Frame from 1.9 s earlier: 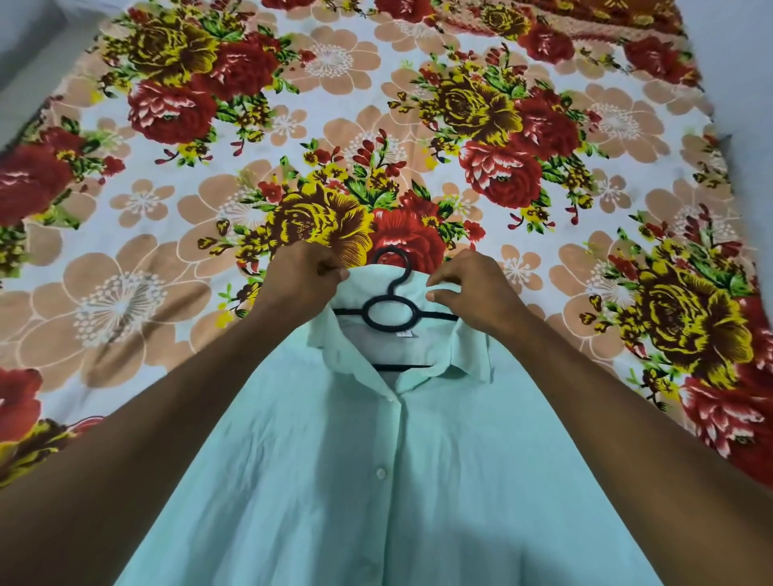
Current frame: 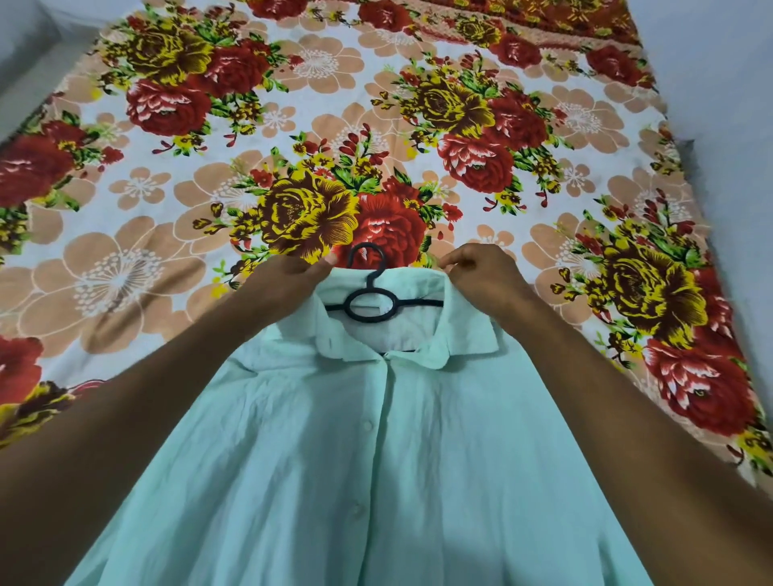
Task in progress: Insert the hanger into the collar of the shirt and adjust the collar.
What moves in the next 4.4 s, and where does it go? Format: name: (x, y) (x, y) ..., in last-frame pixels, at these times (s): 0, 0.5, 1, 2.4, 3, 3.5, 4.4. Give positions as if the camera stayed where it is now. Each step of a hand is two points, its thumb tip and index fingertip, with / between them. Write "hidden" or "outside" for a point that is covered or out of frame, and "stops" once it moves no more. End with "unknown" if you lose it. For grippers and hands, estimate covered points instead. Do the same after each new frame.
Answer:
mint green button-up shirt: (365, 459) (364, 461) (369, 457) (369, 509) (383, 490) (393, 475) hidden
black plastic hanger: (371, 304) (371, 304) (371, 304) (375, 269) (382, 277) (382, 279) hidden
left hand: (337, 252)/(318, 291) (313, 287)/(308, 260) (324, 269)/(299, 256) (362, 316)/(304, 252) (390, 390)/(373, 338) (380, 410)/(369, 353) unknown
right hand: (453, 268)/(441, 269) (435, 281)/(441, 274) (434, 253)/(434, 261) (400, 208)/(408, 199) (393, 231)/(399, 215) (390, 233)/(391, 227) unknown

